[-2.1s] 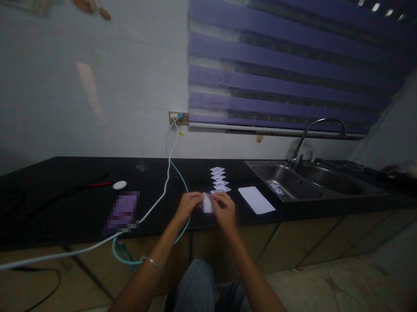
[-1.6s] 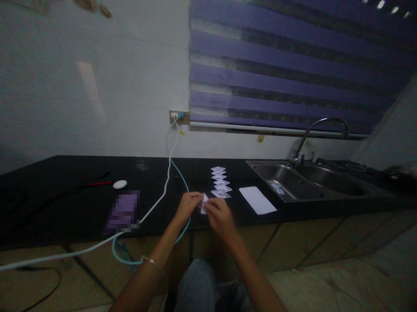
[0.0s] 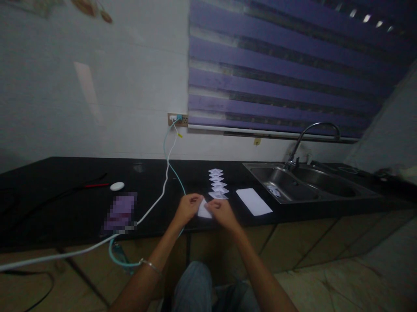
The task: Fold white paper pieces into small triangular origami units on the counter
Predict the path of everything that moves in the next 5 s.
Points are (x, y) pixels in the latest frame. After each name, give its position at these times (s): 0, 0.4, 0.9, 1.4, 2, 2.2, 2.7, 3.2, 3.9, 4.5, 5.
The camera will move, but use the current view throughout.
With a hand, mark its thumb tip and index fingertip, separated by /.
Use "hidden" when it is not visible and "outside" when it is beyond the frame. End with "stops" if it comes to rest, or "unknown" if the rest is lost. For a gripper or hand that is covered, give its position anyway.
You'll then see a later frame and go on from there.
folded white paper: (204, 209) (208, 206) (208, 207) (204, 215) (207, 207) (207, 206) (209, 206) (208, 207) (210, 207) (207, 201) (208, 200)
left hand: (204, 198)/(205, 200) (210, 201)/(207, 206) (207, 201)/(208, 210) (207, 199)/(204, 209) (205, 197)/(201, 206) (204, 196)/(202, 204) (206, 197)/(207, 202) (208, 200)/(206, 205) (209, 200)/(209, 211) stops
right hand: (207, 206)/(207, 209) (208, 202)/(211, 209) (211, 204)/(211, 210) (207, 209)/(207, 215) (211, 207)/(209, 204) (213, 206)/(211, 200) (213, 204)/(212, 201) (209, 206)/(207, 204) (215, 200)/(216, 193) (214, 202)/(210, 194) (215, 198)/(212, 194)

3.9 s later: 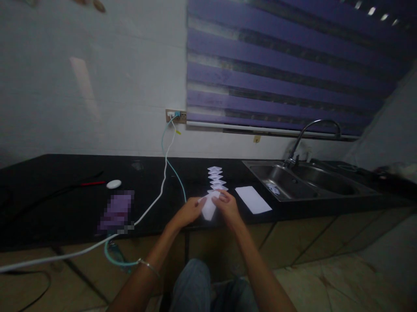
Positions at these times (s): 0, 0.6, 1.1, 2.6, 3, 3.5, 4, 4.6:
left hand: (207, 199)/(207, 209) (209, 202)/(206, 213) (207, 200)/(205, 212) (209, 201)/(208, 193) (209, 210)/(209, 206) (208, 206)/(208, 205) (209, 208)/(213, 206) (210, 206)/(210, 208)
right hand: (214, 199)/(215, 191) (213, 201)/(209, 192) (214, 197)/(211, 192) (214, 204)/(212, 202) (215, 207)/(213, 206) (218, 207)/(216, 205) (222, 206)/(217, 204) (223, 205)/(218, 205)

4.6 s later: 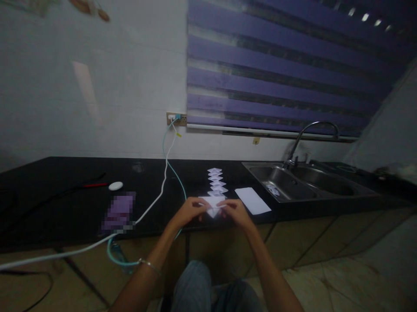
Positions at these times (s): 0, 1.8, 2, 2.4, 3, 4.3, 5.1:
folded white paper: (212, 205) (209, 198) stops
left hand: (210, 207)/(210, 209) (204, 199)/(204, 202) (204, 197)/(206, 204) (204, 197)/(208, 203) (205, 198)/(206, 198) (200, 195)/(199, 188) (201, 198)/(201, 197)
right hand: (223, 206)/(218, 206) (217, 198)/(215, 199) (218, 199)/(215, 202) (219, 198)/(216, 202) (218, 199)/(216, 195) (217, 199)/(215, 201) (217, 200)/(215, 203)

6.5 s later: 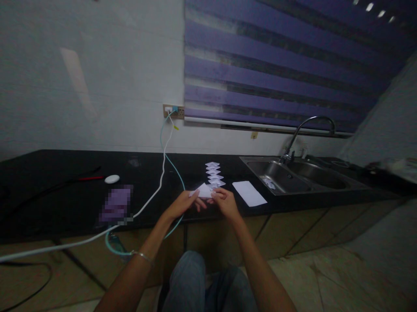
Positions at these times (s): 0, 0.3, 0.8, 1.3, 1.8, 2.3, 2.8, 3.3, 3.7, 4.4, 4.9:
folded white paper: (204, 191) (204, 190) (199, 193) (202, 196) (201, 195) (204, 191) (206, 193) (204, 198) (198, 194) stops
left hand: (201, 191)/(206, 207) (199, 189)/(206, 209) (198, 187)/(202, 195) (201, 193)/(201, 201) (194, 184)/(201, 196) (199, 193)/(201, 202) (204, 197)/(204, 202) (202, 194)/(199, 204) (202, 194)/(199, 204) (203, 198)/(203, 203) (204, 198)/(203, 206)
right hand: (212, 194)/(211, 192) (212, 193)/(211, 193) (211, 195)/(209, 192) (212, 198)/(210, 195) (210, 201)/(209, 197) (212, 199)/(215, 197) (211, 198)/(212, 198) (207, 199)/(210, 199) (208, 198)/(208, 200) (208, 197)/(208, 194) (207, 198)/(205, 200)

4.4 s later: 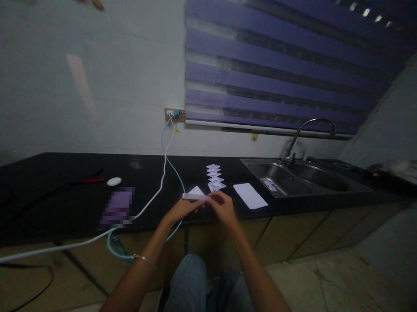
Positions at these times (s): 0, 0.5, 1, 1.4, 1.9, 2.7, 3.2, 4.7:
folded white paper: (195, 194) (197, 194) (196, 195) (199, 191) (195, 193) (201, 205) (200, 210) (208, 205)
left hand: (204, 200)/(204, 206) (205, 200)/(204, 208) (204, 198)/(202, 208) (203, 195)/(201, 207) (196, 189)/(197, 195) (201, 202)/(205, 201) (202, 199)/(205, 207) (206, 203)/(207, 207)
right hand: (209, 200)/(209, 197) (208, 200)/(206, 202) (208, 198)/(206, 198) (207, 198)/(205, 201) (201, 205)/(199, 208) (207, 196)/(207, 204) (207, 202)/(207, 205) (209, 194)/(207, 197)

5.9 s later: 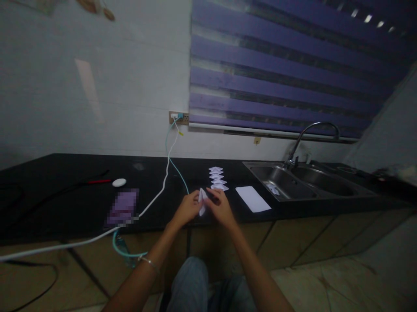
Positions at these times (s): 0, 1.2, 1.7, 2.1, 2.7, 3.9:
folded white paper: (202, 202) (204, 203) (205, 206) (206, 209) (203, 208) (210, 199)
left hand: (204, 200)/(207, 196) (209, 206)/(210, 207) (206, 198)/(206, 208) (206, 200)/(207, 209) (205, 199)/(206, 200) (194, 198)/(194, 187)
right hand: (206, 200)/(207, 190) (212, 200)/(209, 196) (209, 204)/(207, 195) (208, 202)/(208, 201) (207, 206)/(207, 199) (212, 201)/(217, 195)

